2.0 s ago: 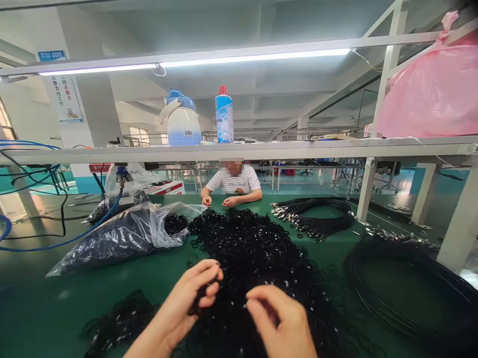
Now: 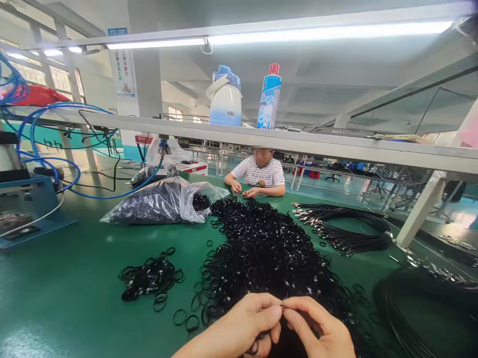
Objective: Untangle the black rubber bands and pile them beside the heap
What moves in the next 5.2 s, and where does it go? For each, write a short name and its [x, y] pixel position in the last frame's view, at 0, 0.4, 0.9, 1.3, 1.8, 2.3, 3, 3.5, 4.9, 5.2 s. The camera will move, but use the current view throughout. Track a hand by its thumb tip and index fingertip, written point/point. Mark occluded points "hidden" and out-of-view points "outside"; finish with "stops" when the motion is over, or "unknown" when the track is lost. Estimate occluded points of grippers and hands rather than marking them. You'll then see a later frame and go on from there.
tangled bunch of black rubber bands: [261, 336] [259, 293] [257, 258] [285, 295] [267, 279] [280, 292] [280, 312] [295, 294] [261, 302] [271, 307]
left hand: [283, 303]/[285, 315] [268, 274]/[269, 282] [267, 257]/[266, 266] [289, 295]/[290, 308] [279, 276]/[273, 285] [290, 282]/[281, 298] [295, 276]/[305, 298] [300, 296]/[298, 297] [265, 266]/[274, 269] [274, 271]/[284, 278]
right hand: [287, 310]/[282, 307] [302, 303]/[289, 295] [309, 291]/[298, 287] [300, 298]/[294, 295] [310, 297]/[296, 295] [303, 295]/[293, 289] [297, 307]/[287, 311] [307, 305]/[299, 284] [276, 319]/[266, 305] [292, 300]/[284, 292]

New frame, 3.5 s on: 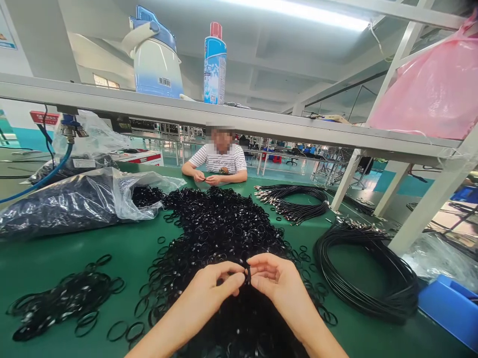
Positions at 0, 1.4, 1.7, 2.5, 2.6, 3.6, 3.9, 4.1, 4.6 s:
tangled bunch of black rubber bands: [242, 275] [208, 294] [218, 295] [236, 274] [235, 280] [201, 265] [206, 271] [204, 270] [204, 278]
left hand: [245, 277]/[247, 277] [214, 256]/[225, 257] [222, 259]/[233, 263] [248, 279]/[241, 285] [245, 283]/[240, 291] [215, 257]/[213, 264] [220, 264]/[216, 273] [214, 263]/[212, 273] [218, 267]/[213, 287]
right hand: [253, 282]/[247, 265] [222, 306]/[210, 296] [239, 282]/[231, 277] [250, 272]/[239, 265] [248, 278]/[238, 277] unknown

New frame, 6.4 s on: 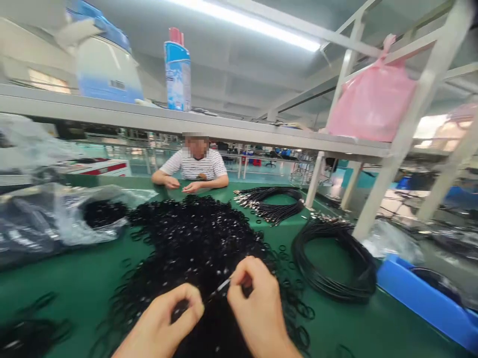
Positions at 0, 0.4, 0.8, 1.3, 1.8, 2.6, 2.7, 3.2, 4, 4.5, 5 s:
tangled bunch of black rubber bands: [183, 310] [177, 313] [175, 324] [197, 307] [200, 311] [184, 302] [185, 303] [167, 325] [195, 307] [198, 310] [203, 314]
left hand: [206, 305]/[195, 321] [192, 282]/[195, 297] [184, 282]/[203, 287] [196, 288]/[206, 290] [200, 307]/[211, 306] [178, 321]/[193, 295] [185, 307]/[192, 303] [181, 283]/[191, 286] [199, 299]/[210, 286] [203, 298]/[220, 297] [211, 305]/[216, 299]
right hand: [240, 291]/[235, 292] [247, 281]/[231, 289] [204, 314]/[194, 310] [212, 304]/[204, 311] [215, 296]/[213, 310] outside unknown

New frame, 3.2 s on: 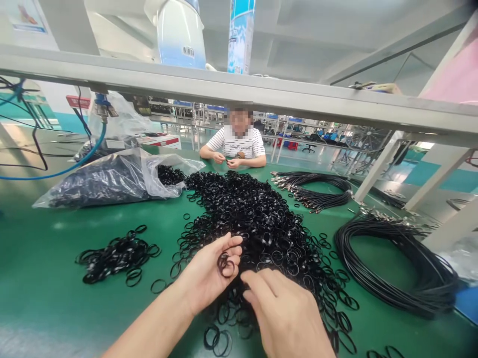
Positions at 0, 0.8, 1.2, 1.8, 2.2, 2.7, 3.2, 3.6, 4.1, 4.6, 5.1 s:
tangled bunch of black rubber bands: [226, 264] [249, 257] [252, 260] [256, 264] [254, 258] [246, 256] [249, 260] [254, 261] [250, 267] [246, 262] [249, 269]
left hand: [235, 236]/[242, 241] [253, 252]/[261, 244] [258, 251]/[271, 256] [265, 259]/[265, 256] [251, 258]/[257, 265] [252, 249]/[252, 255] [258, 252]/[258, 255] [262, 256]/[262, 260] [262, 258]/[261, 266] [260, 255]/[257, 267] [262, 265]/[255, 275]
right hand: [251, 295]/[237, 283] [270, 260]/[263, 266] [263, 263]/[258, 263] [267, 258]/[261, 255] [272, 260]/[264, 257] [282, 251]/[276, 250] [265, 258]/[261, 253] [270, 255]/[268, 252] [275, 254]/[267, 247] [267, 260]/[258, 263] [265, 265]/[257, 271]

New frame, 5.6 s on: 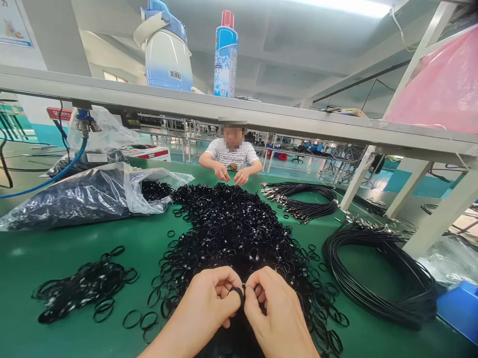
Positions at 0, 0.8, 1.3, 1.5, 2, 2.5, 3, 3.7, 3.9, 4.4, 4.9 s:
tangled bunch of black rubber bands: [239, 293] [230, 281] [226, 278] [224, 276] [220, 280] [220, 279] [236, 286] [233, 276] [243, 284] [242, 282] [241, 287]
left hand: [237, 296]/[242, 299] [240, 278]/[238, 281] [224, 284]/[241, 274] [224, 282]/[237, 276] [224, 275]/[222, 286] [218, 272]/[229, 279] [232, 286]/[237, 290] [230, 265]/[236, 268] [239, 282]/[242, 280] [242, 283]/[242, 300] [236, 287]/[237, 298]
right hand: [253, 291]/[249, 296] [269, 270]/[258, 271] [266, 276]/[263, 280] [257, 287]/[263, 293] [240, 310]/[232, 316] [230, 319]/[220, 329] [240, 289]/[239, 290] [244, 288]/[247, 295] [251, 277]/[249, 283] [247, 279]/[247, 290] [251, 284]/[248, 293]

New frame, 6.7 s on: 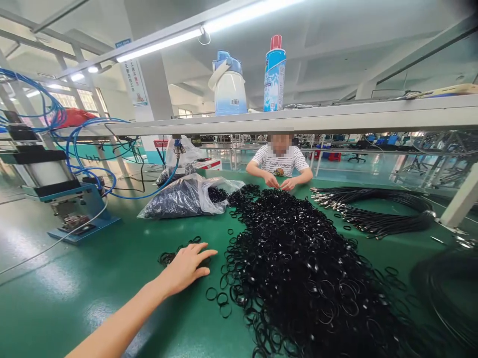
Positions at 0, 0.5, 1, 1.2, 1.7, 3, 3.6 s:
tangled bunch of black rubber bands: hidden [187, 250] [275, 276] [308, 277] [308, 279] [308, 278] [288, 283]
left hand: [210, 266]/[215, 253] [193, 235]/[195, 231] [287, 260]/[286, 268] [317, 263]/[315, 277] [317, 269]/[312, 275] [317, 272]/[306, 286] [303, 261]/[294, 276]

